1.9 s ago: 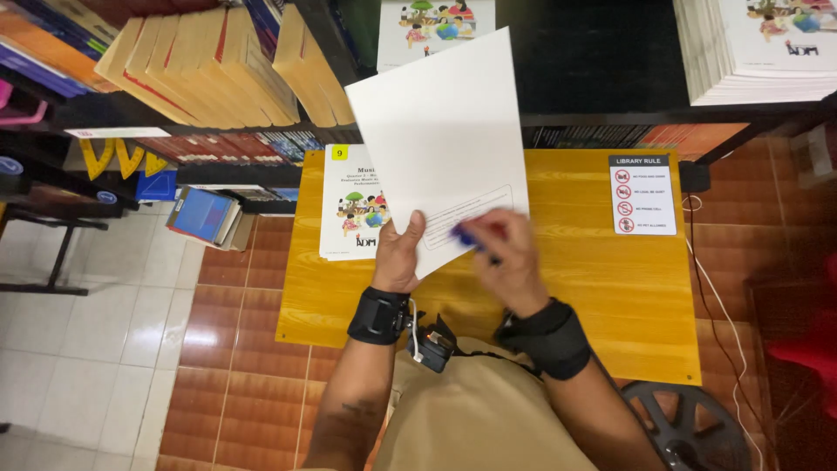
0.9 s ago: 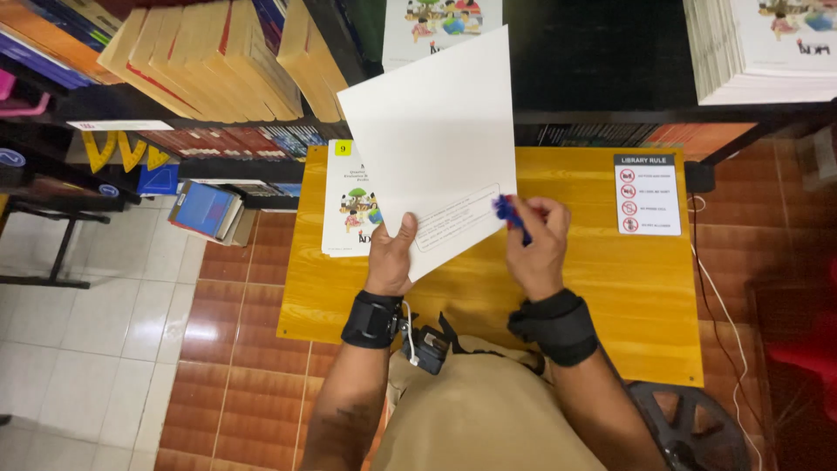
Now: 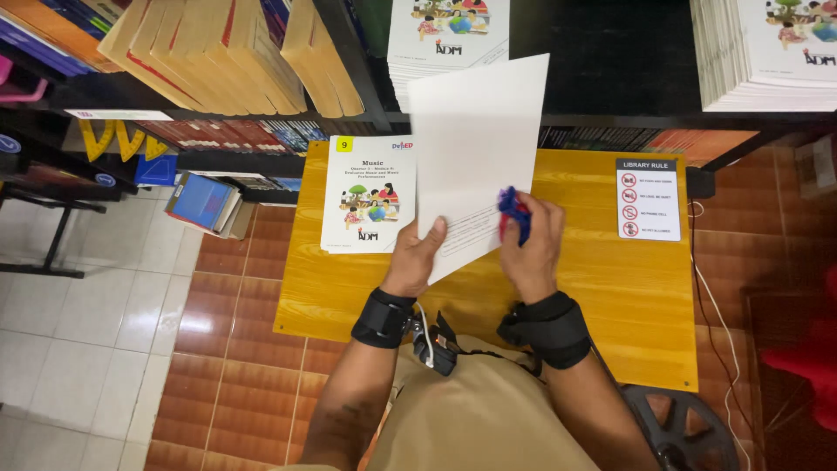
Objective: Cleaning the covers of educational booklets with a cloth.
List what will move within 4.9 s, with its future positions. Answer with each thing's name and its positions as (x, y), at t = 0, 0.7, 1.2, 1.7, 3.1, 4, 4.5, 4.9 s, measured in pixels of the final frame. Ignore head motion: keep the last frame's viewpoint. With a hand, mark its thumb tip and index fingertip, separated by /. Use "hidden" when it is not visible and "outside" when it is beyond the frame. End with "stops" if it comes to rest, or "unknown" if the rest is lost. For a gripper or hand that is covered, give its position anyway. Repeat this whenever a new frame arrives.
white Music booklet: (473, 160) (505, 180) (504, 183) (506, 184) (500, 191) (479, 202) (471, 201) (463, 191)
red and blue cloth: (514, 213) (508, 233) (510, 237) (513, 238) (513, 248) (564, 263) (586, 269) (576, 262)
left hand: (441, 222)/(456, 211) (496, 264)/(496, 200) (497, 271)/(491, 202) (497, 272)/(494, 202) (495, 263)/(490, 206) (380, 259)/(382, 223) (363, 247)/(369, 211) (353, 233)/(360, 199)
right hand: (516, 221)/(522, 194) (508, 229)/(505, 212) (489, 253)/(499, 214) (493, 252)/(502, 218) (495, 253)/(500, 225) (598, 243)/(603, 233) (585, 247)/(590, 238) (574, 244)/(578, 234)

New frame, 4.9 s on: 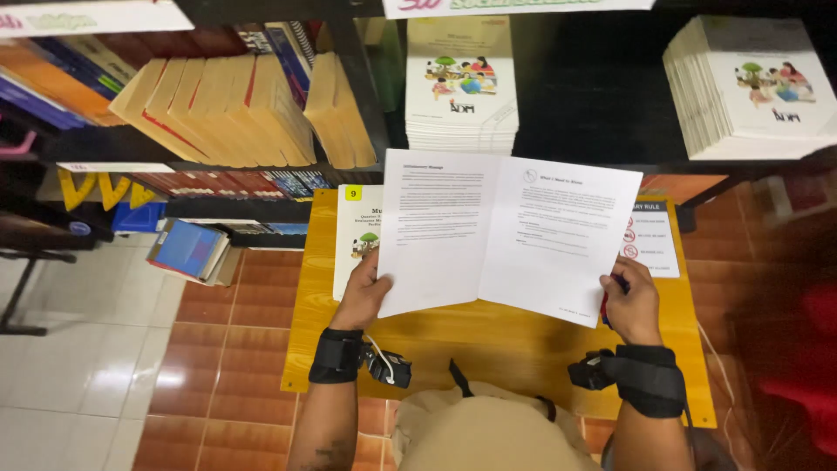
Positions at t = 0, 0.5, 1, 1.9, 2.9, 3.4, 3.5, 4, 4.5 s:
white Music booklet: (492, 233) (532, 241) (519, 267) (512, 165) (469, 68) (471, 65) (471, 66) (464, 76) (464, 76)
red and blue cloth: (609, 298) (588, 304) (581, 316) (569, 267) (534, 110) (531, 105) (531, 106) (515, 201) (441, 254)
left hand: (391, 278)/(397, 244) (420, 294)/(433, 252) (458, 293)/(463, 273) (455, 220)/(452, 198) (437, 118)/(413, 77) (425, 102)/(414, 76) (425, 103)/(414, 78) (381, 195)/(369, 173) (366, 267)/(361, 245)
right hand: (605, 281)/(608, 271) (582, 282)/(583, 273) (574, 292)/(573, 285) (559, 244)/(558, 242) (524, 108)/(531, 101) (522, 97)/(529, 87) (521, 100)/(529, 90) (515, 179)/(514, 176) (442, 239)/(437, 233)

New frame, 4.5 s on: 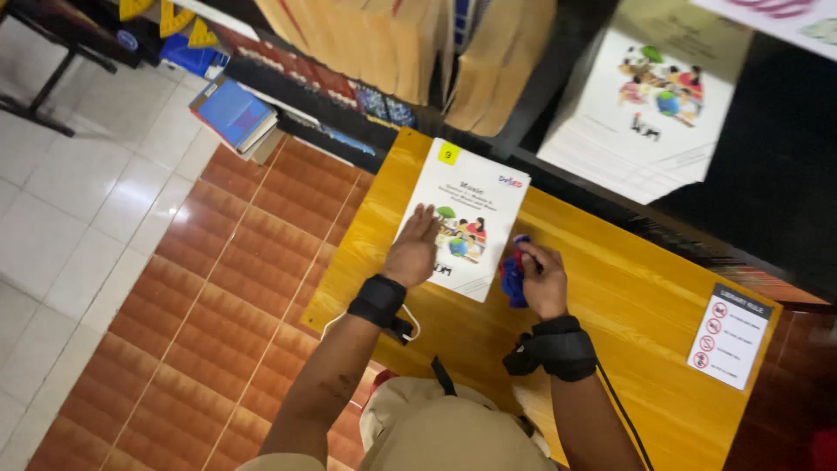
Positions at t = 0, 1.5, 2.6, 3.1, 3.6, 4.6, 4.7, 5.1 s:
white Music booklet: (463, 218) (501, 260) (567, 315) (601, 353) (608, 353) (586, 338) (589, 330) (575, 329)
red and blue cloth: (517, 272) (536, 308) (684, 388) (726, 412) (742, 402) (703, 384) (642, 373) (700, 372)
left hand: (431, 248)/(435, 221) (436, 257)/(437, 219) (566, 350)/(569, 331) (613, 398)/(617, 383) (606, 397)/(618, 379) (570, 369)/(580, 354) (578, 363)/(592, 350) (559, 357)/(570, 346)
right hand: (526, 257)/(523, 247) (515, 298)/(525, 290) (665, 393)/(705, 373) (702, 405)/(772, 402) (724, 398)/(775, 391) (689, 378)/(731, 375) (638, 384)/(663, 370) (682, 363)/(730, 360)

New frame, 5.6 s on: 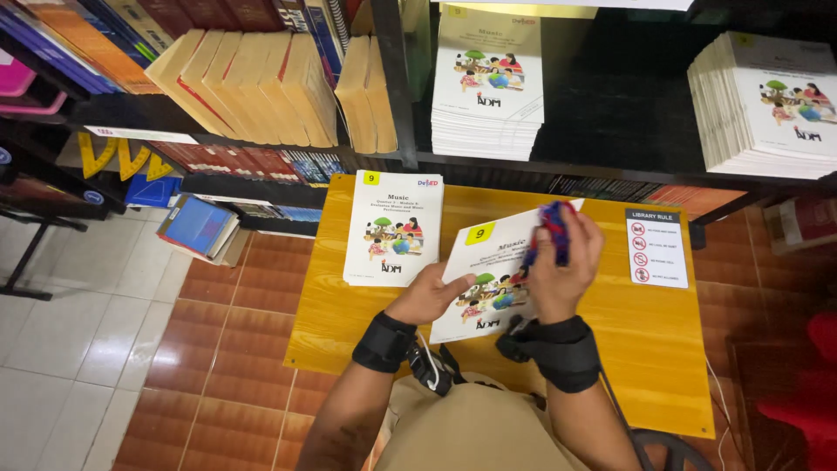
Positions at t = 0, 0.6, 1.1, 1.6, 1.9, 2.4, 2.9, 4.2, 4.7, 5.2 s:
white Music booklet: (497, 272) (504, 276) (505, 275) (508, 271) (510, 273) (504, 275) (506, 270) (496, 263) (501, 254) (501, 247)
red and blue cloth: (551, 233) (540, 236) (529, 246) (479, 255) (483, 242) (531, 248) (507, 256) (509, 251) (491, 257) (502, 256)
left hand: (473, 280)/(482, 270) (478, 283)/(486, 277) (479, 283)/(489, 277) (477, 274)/(485, 259) (478, 279)/(484, 262) (482, 281)/(492, 275) (481, 278)/(489, 265) (473, 266)/(480, 252) (468, 257)/(486, 250) (464, 250)/(484, 240)
right hand: (541, 233)/(558, 211) (540, 243)/(555, 219) (528, 255)/(537, 232) (490, 271)/(476, 245) (495, 257)/(494, 231) (532, 257)/(538, 236) (518, 269)/(510, 245) (514, 265)/(511, 242) (495, 275)/(486, 250) (507, 276)/(494, 248)

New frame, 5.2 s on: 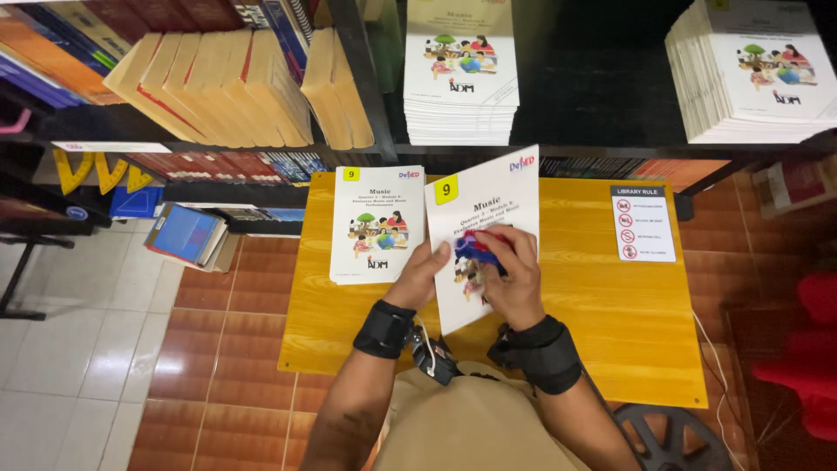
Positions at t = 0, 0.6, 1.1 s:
right hand: (487, 268)/(471, 241) (501, 254)/(502, 230) (495, 254)/(496, 230)

